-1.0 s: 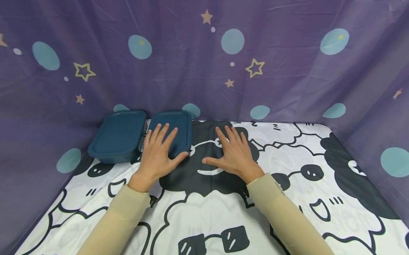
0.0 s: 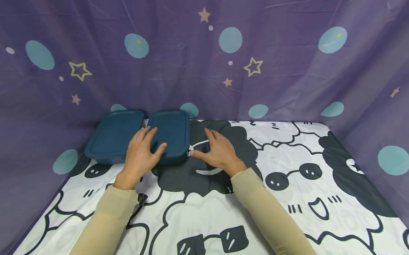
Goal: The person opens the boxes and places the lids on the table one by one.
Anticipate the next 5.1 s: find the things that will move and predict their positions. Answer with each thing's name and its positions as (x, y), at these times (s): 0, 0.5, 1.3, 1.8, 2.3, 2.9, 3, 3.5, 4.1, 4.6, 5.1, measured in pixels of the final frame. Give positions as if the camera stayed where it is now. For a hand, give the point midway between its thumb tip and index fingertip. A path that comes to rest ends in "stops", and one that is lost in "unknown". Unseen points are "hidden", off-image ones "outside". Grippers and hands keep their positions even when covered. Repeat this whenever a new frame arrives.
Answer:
left hand: (156, 137) (151, 137) (140, 137) (139, 139) (137, 141) (137, 143) (137, 144) (137, 144) (137, 144) (138, 144) (140, 148)
right hand: (194, 140) (191, 136) (184, 136) (183, 138) (181, 141) (182, 141) (181, 142) (181, 142) (182, 142) stops

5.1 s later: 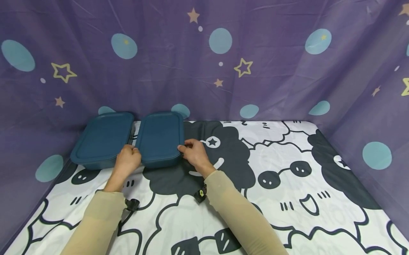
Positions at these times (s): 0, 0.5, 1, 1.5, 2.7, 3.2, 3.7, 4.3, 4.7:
dark teal lidded box: (160, 139) (162, 139) (163, 139) (164, 139) (167, 139) (170, 139) (173, 139) (177, 139) (181, 138)
left hand: (130, 151) (132, 152) (133, 152) (135, 149) (138, 149) (141, 149) (144, 149) (149, 148) (153, 147)
right hand: (176, 144) (178, 144) (179, 145) (181, 145) (184, 145) (186, 144) (189, 144) (194, 144) (197, 144)

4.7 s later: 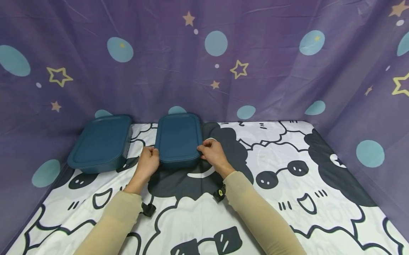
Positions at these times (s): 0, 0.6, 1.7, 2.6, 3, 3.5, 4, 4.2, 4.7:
dark teal lidded box: (179, 140) (182, 140) (187, 140) (193, 140) (195, 139) (198, 139) (201, 140) (203, 139) (208, 139)
left hand: (151, 149) (154, 149) (160, 149) (165, 148) (167, 148) (171, 148) (174, 148) (176, 148) (181, 147)
right hand: (195, 145) (199, 145) (203, 145) (209, 145) (211, 145) (214, 145) (218, 145) (219, 145) (224, 145)

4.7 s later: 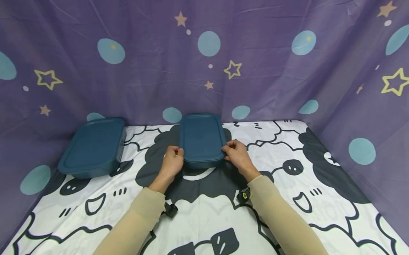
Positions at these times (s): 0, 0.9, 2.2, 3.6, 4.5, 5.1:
dark teal lidded box: (203, 140) (208, 140) (217, 140) (227, 140) (234, 139) (236, 139)
left hand: (176, 149) (182, 149) (193, 149) (203, 148) (211, 148) (213, 148)
right hand: (219, 146) (225, 146) (235, 145) (245, 145) (253, 145) (256, 144)

